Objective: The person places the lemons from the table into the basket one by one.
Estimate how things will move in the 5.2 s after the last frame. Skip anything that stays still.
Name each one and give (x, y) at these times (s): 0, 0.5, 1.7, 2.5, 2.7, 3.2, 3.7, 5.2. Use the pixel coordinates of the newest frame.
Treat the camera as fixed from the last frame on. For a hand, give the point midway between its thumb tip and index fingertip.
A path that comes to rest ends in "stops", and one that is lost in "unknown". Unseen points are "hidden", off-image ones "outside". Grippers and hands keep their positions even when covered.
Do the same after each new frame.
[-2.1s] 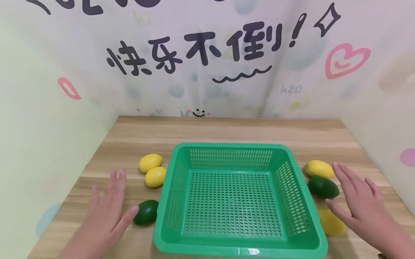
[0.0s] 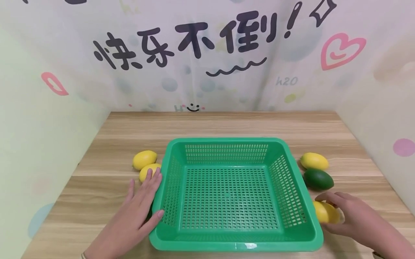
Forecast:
yellow lemon: (326, 214) (331, 203) (333, 185) (331, 179) (330, 178) (324, 175) (317, 175) (293, 168)
right hand: (317, 215) (329, 204) (331, 189) (330, 182) (329, 180) (323, 178) (315, 178) (293, 169)

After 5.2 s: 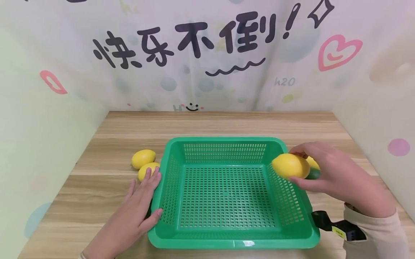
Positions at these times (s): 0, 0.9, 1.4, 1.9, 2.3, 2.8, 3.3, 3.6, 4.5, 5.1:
yellow lemon: (290, 167) (273, 167) (268, 166) (260, 166) (255, 166) (247, 167) (242, 166) (239, 165) (230, 166) (226, 166)
right hand: (290, 169) (274, 169) (267, 168) (259, 166) (253, 167) (246, 168) (240, 167) (238, 166) (229, 167) (225, 167)

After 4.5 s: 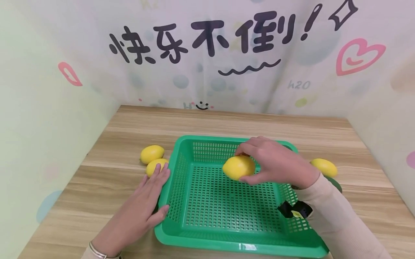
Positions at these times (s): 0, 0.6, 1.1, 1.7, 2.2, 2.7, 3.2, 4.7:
yellow lemon: (239, 168) (235, 168) (230, 164) (226, 161) (223, 160) (217, 164) (214, 165) (208, 169)
right hand: (238, 169) (233, 168) (229, 164) (225, 163) (222, 163) (217, 166) (214, 167) (207, 170)

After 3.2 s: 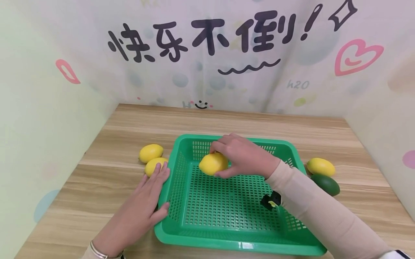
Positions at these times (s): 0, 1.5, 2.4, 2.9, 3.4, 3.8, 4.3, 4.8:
yellow lemon: (214, 164) (208, 168) (208, 167) (209, 168) (208, 170) stops
right hand: (214, 166) (207, 169) (207, 169) (208, 169) (207, 172) (206, 172) (206, 172) (211, 165)

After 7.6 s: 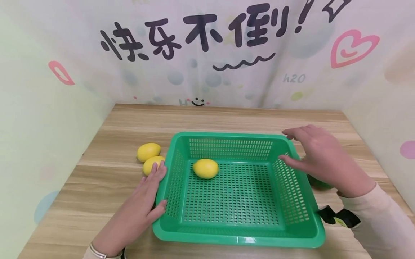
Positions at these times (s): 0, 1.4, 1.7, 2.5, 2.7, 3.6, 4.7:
right hand: (281, 147) (309, 157) (315, 164) (320, 175) (320, 177) (320, 180) (323, 179)

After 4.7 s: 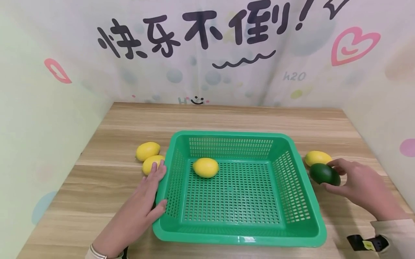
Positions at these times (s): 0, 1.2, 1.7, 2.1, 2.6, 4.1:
dark green lemon: (325, 175) (327, 168) (329, 161) (327, 160) (325, 158) (304, 150)
right hand: (324, 178) (327, 171) (330, 166) (329, 165) (327, 163) (305, 155)

